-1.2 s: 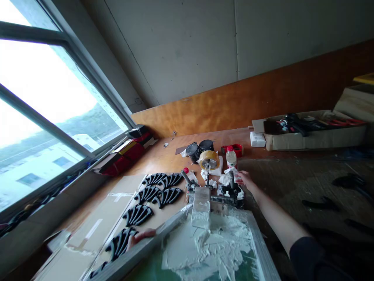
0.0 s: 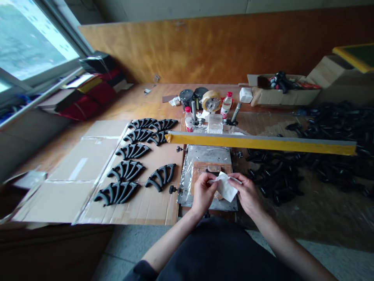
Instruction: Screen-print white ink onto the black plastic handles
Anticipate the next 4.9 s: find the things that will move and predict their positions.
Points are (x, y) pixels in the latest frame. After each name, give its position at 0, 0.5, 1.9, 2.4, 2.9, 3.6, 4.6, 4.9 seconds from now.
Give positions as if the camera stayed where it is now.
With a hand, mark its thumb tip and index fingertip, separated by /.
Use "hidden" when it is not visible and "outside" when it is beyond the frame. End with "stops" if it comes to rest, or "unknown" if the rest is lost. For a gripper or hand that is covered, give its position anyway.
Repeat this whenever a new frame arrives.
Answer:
hinged screen-printing frame with yellow edge: (237, 140) (237, 140) (237, 140) (237, 140) (237, 140) (237, 140) (232, 146) (221, 180)
black plastic handle: hidden hidden hidden hidden hidden (270, 172) (211, 178) hidden
white tissue: (226, 187) (223, 185) (212, 164) hidden hidden hidden hidden hidden
left hand: (219, 181)/(217, 182) (217, 189)/(218, 184) (207, 183)/(204, 182) (205, 182)/(203, 183) (205, 183)/(205, 182) (200, 184)/(198, 184) (172, 141)/(187, 147) (190, 181)/(191, 173)
right hand: (227, 180)/(226, 176) (221, 182)/(220, 182) (214, 164)/(211, 166) unknown

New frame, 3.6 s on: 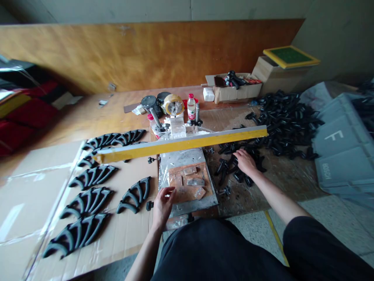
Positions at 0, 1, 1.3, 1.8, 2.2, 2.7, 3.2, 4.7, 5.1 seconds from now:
hinged screen-printing frame with yellow edge: (182, 140) (187, 148) (193, 181) (193, 178) (194, 178) (192, 161) (186, 131) stops
ink-covered squeegee: (178, 127) (178, 127) (178, 127) (180, 190) (176, 194) (154, 141) (154, 141) hidden hidden
black plastic handle: (235, 160) (181, 182) hidden hidden hidden (180, 189) (169, 199) (154, 224) (147, 223)
left hand: (176, 191)/(175, 191) (121, 158)/(146, 159) (162, 192)/(164, 183) (168, 192)/(166, 184) (168, 191)/(166, 184) (130, 166)/(150, 159) (177, 192)/(187, 196) (166, 222)/(167, 219) (158, 223)/(156, 224)
right hand: (239, 159)/(233, 157) (196, 176)/(189, 173) (211, 144)/(210, 139) (194, 182)/(191, 187) (192, 185)/(188, 188) (213, 129)/(211, 131) (182, 194)/(185, 195) (230, 173)/(230, 171) (229, 174)/(229, 172)

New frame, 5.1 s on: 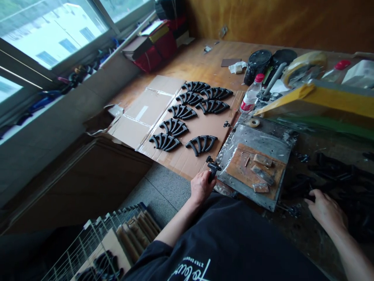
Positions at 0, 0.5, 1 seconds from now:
black plastic handle: (212, 172) (197, 162) hidden
black plastic handle: hidden (323, 214) (270, 169)
left hand: (215, 178)/(213, 177) (203, 166)/(200, 170) unknown
right hand: (307, 198)/(308, 196) (326, 196)/(328, 182) (283, 172)/(283, 171)

